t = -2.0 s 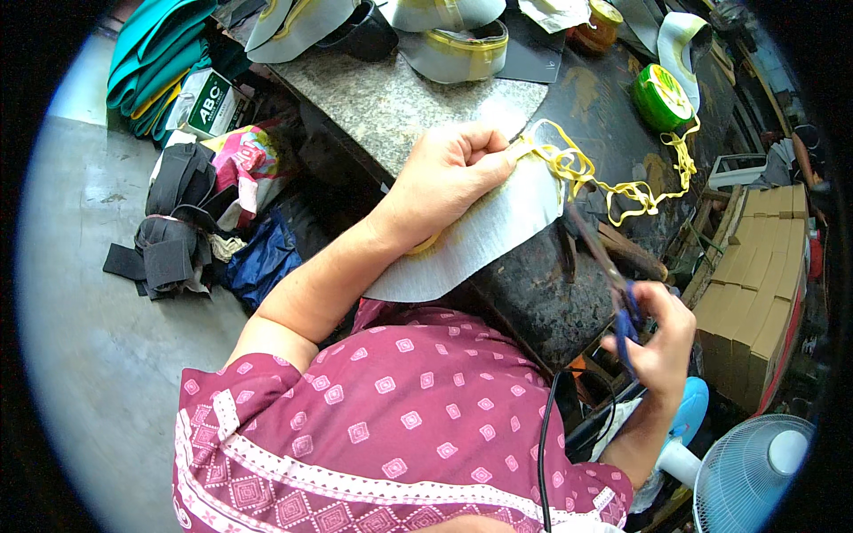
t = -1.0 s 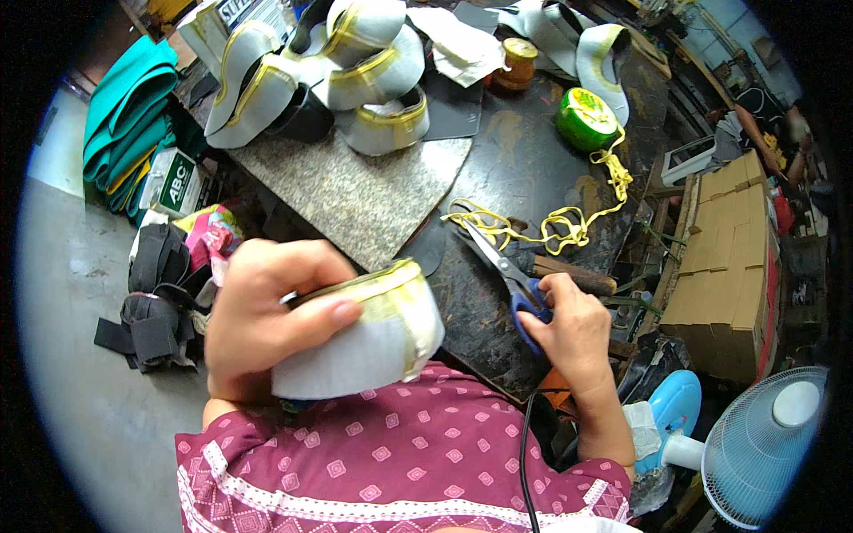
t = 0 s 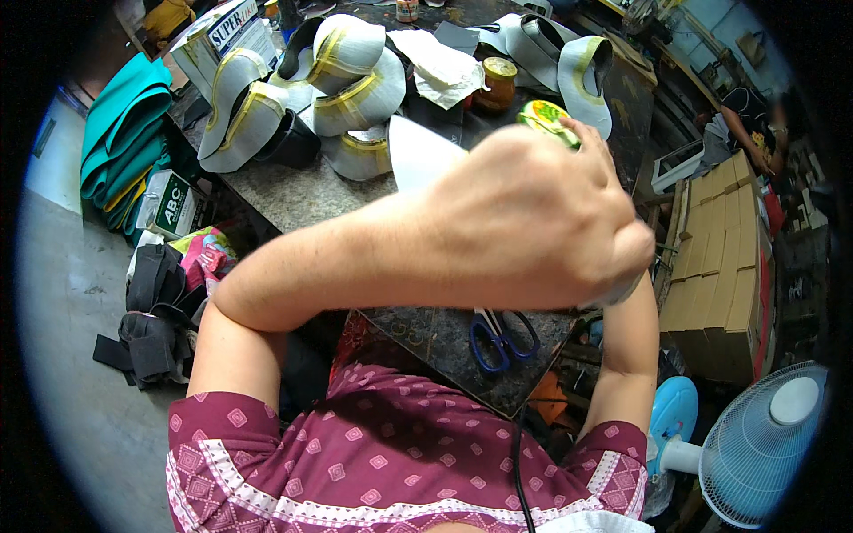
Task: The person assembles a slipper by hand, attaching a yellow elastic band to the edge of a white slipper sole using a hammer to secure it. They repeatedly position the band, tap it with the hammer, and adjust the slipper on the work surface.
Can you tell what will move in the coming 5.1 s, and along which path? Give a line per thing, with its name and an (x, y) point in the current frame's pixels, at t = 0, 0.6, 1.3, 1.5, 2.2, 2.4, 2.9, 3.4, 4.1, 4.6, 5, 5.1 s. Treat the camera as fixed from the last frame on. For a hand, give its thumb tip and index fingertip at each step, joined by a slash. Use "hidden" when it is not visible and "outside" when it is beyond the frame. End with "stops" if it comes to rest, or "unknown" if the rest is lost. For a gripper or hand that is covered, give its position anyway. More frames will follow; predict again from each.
white slipper upper with yellow trim: (440, 163) (649, 234) (637, 141) (615, 157) (592, 156) stops
white slipper upper with glued rim: (584, 80) (584, 80) (584, 80) (584, 80) (589, 79) (600, 75) (583, 76) (582, 80) (582, 72) (589, 70) (611, 78) (615, 81)
grey-white slipper upper: (533, 47) (533, 47) (533, 47) (533, 47) (533, 47) (533, 47) (533, 47) (533, 47) (533, 47) (526, 34) (561, 63) (566, 65)
round green tub: (548, 125) (515, 143) stops
left hand: (597, 257)/(585, 237) (663, 230)/(677, 223) (518, 248)/(539, 215) (433, 259)/(439, 225) (409, 250)/(406, 238) (408, 249)/(405, 237) (411, 249)/(407, 240) (409, 249)/(406, 241) (492, 178)/(505, 155) (550, 75)/(555, 67) (540, 78)/(543, 69) (540, 79)/(543, 69)
right hand: (544, 150)/(564, 120) (713, 248)/(695, 214) (623, 120)/(644, 120) (581, 127)/(587, 123) (590, 51)/(598, 57) (620, 51)/(618, 55) (597, 60)/(598, 62) (585, 65)/(587, 73) (587, 67)/(584, 67) (593, 76)/(590, 78) (637, 79)/(628, 77) (652, 80)/(641, 75)

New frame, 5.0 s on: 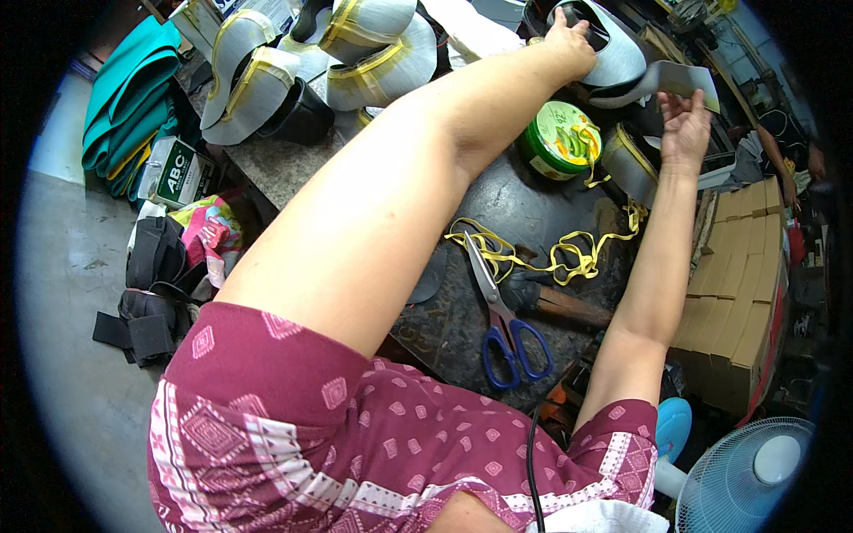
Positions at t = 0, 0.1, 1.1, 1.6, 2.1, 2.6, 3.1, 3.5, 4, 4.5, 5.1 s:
blue-handled scissors: (501, 317) (501, 317) (501, 317) (497, 315) (576, 291) (545, 179) (534, 188) stops
white slipper upper with glued rim: (666, 83) (671, 87) (556, 211) (393, 247) (358, 276) (354, 281) (379, 265) (377, 301) stops
grey-white slipper upper: (609, 53) (615, 57) (601, 120) stops
yellow elastic band: (572, 256) (572, 256) (572, 256) (572, 256) (572, 256) (572, 256) (540, 223) (529, 266) (531, 273) (612, 235) (591, 284)
left hand: (586, 65)/(590, 56) (586, 67)/(589, 56) (516, 60)/(530, 10) (394, 326)/(363, 295) (364, 317)/(347, 292) (398, 328)/(389, 301) (469, 325)/(449, 280) (484, 274)/(479, 248) (475, 277)/(473, 263) (269, 158)/(264, 156) (346, 251)/(345, 244)
right hand: (692, 89)/(682, 84) (708, 94)/(696, 85) (624, 211)/(605, 154) (509, 358)/(521, 323) (595, 330)/(595, 285) (563, 194)/(562, 165) (541, 229)/(545, 225) (549, 258)/(545, 250) (570, 265)/(557, 246) (666, 226)/(659, 217) (670, 200)/(661, 169)

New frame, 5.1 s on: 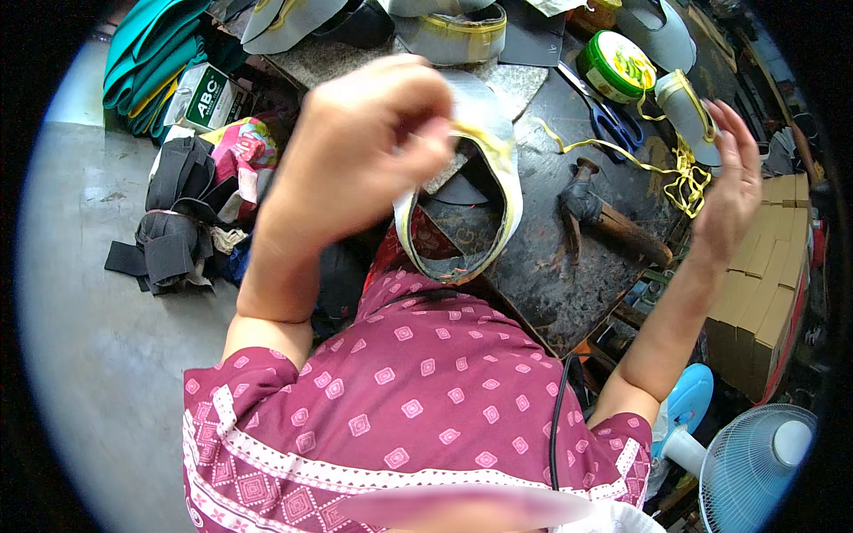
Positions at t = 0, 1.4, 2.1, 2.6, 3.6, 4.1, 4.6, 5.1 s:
white slipper upper with glued rim: (462, 173) (483, 133) (478, 135) (479, 146) (471, 153) (455, 170) stops
yellow elastic band: (677, 175) (671, 182) (667, 181) (671, 188) (669, 187) (661, 193) (658, 191) (654, 189)
left hand: (424, 122)/(424, 112) (529, 217)/(542, 171) (529, 203)/(535, 186) (511, 215)/(515, 201) (504, 232)/(484, 227) (478, 252)/(491, 197) (480, 251)/(491, 199) (475, 247)/(490, 201)
right hand: (725, 137)/(714, 112) (562, 172)/(589, 206) (547, 184)/(570, 217) (544, 187)/(552, 195) (523, 198)/(534, 194) (524, 216)/(534, 205) (513, 200)/(520, 190) (517, 206)/(526, 196)

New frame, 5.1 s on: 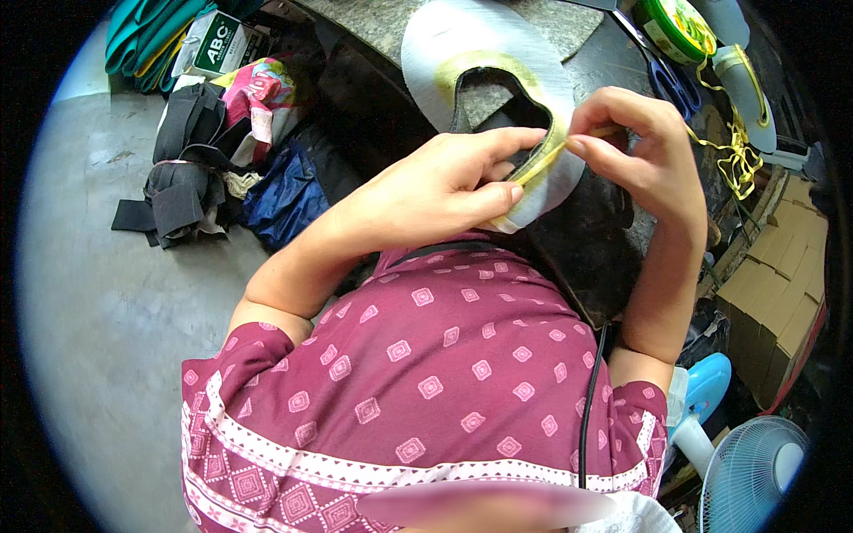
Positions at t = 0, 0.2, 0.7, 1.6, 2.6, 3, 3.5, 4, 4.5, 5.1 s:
white slipper upper with glued rim: (497, 107) (498, 108) (496, 105) (568, 106) (552, 116) (547, 109) (535, 126) (545, 122) (546, 116) (554, 119)
left hand: (519, 193)/(537, 144) (523, 191)/(541, 138) (521, 195)/(542, 137) (523, 162)/(528, 148) (499, 172)/(529, 145) (507, 171)/(537, 144) (493, 152)/(523, 142) (518, 160)/(532, 136) (526, 150)/(540, 128) (548, 173)/(554, 146)
right hand: (571, 151)/(581, 141) (588, 178)/(600, 162) (572, 139)/(579, 131) (586, 157)/(602, 146) (569, 142)/(578, 133) (564, 135)/(568, 124) (556, 161)/(553, 116) (561, 158)/(580, 124) (590, 136)/(594, 121) (599, 135)/(599, 122)

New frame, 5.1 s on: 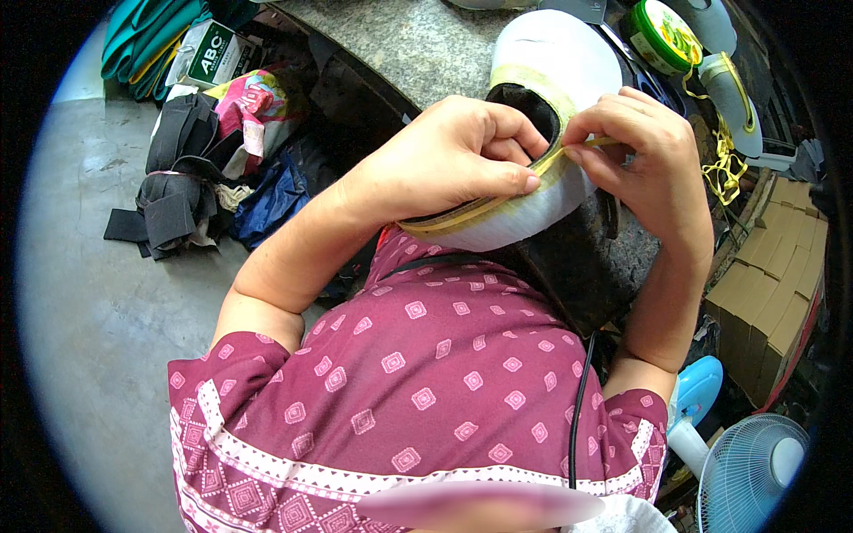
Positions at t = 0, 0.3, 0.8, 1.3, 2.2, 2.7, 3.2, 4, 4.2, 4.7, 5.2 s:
white slipper upper with glued rim: (538, 133) (542, 136) (542, 138) (543, 141) (556, 113) (540, 114) (540, 112) (539, 118) (537, 120) (531, 122) (527, 129)
left hand: (532, 186)/(539, 159) (534, 188)/(540, 166) (547, 183)/(547, 168) (549, 195)/(542, 183) (532, 140)/(547, 121) (529, 157)/(531, 136) (534, 161)/(534, 138) (539, 175)/(534, 147) (534, 181)/(532, 154) (536, 176)/(531, 151) (539, 181)/(525, 163)
right hand: (582, 148)/(582, 135) (590, 163)/(592, 151) (590, 167)/(590, 153) (578, 166)/(585, 150) (597, 156)/(607, 145) (582, 160)/(591, 149) (585, 164)/(592, 150) (582, 173)/(599, 151) (583, 171)/(600, 150) (580, 178)/(587, 163) (570, 155)/(576, 137)

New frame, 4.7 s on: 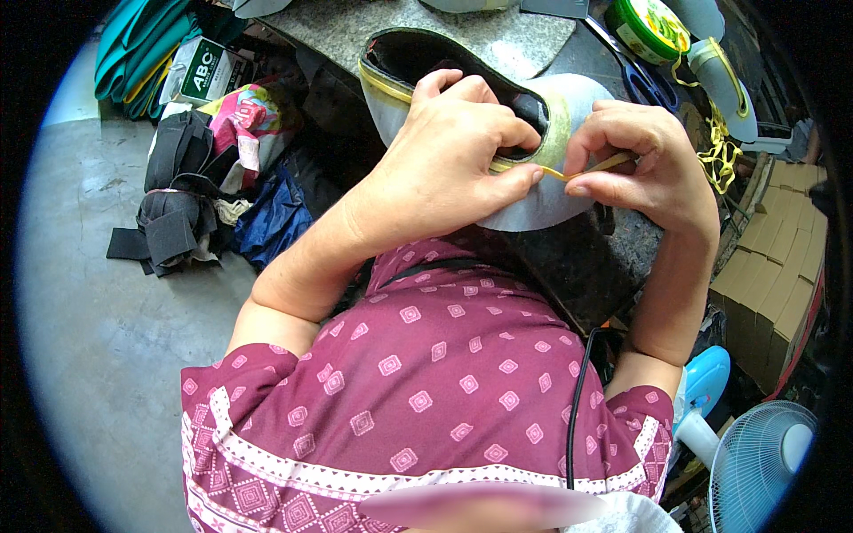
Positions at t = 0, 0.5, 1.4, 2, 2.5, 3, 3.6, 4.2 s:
white slipper upper with glued rim: (520, 123) (515, 130) (497, 150) (497, 154) (503, 172) (527, 154) (526, 167) (523, 173)
left hand: (527, 177)/(521, 152) (530, 182)/(516, 164) (511, 184)/(499, 169) (513, 188)/(497, 179) (512, 217)/(509, 200) (502, 198)/(514, 172) (518, 201)/(526, 185) (527, 196)/(526, 179)
right hand: (572, 176)/(578, 161) (561, 153)/(566, 135) (549, 154)/(555, 136) (545, 153)/(552, 134) (555, 198)/(527, 141) (540, 181)/(554, 154) (568, 206)/(573, 186) (562, 187)/(567, 174)

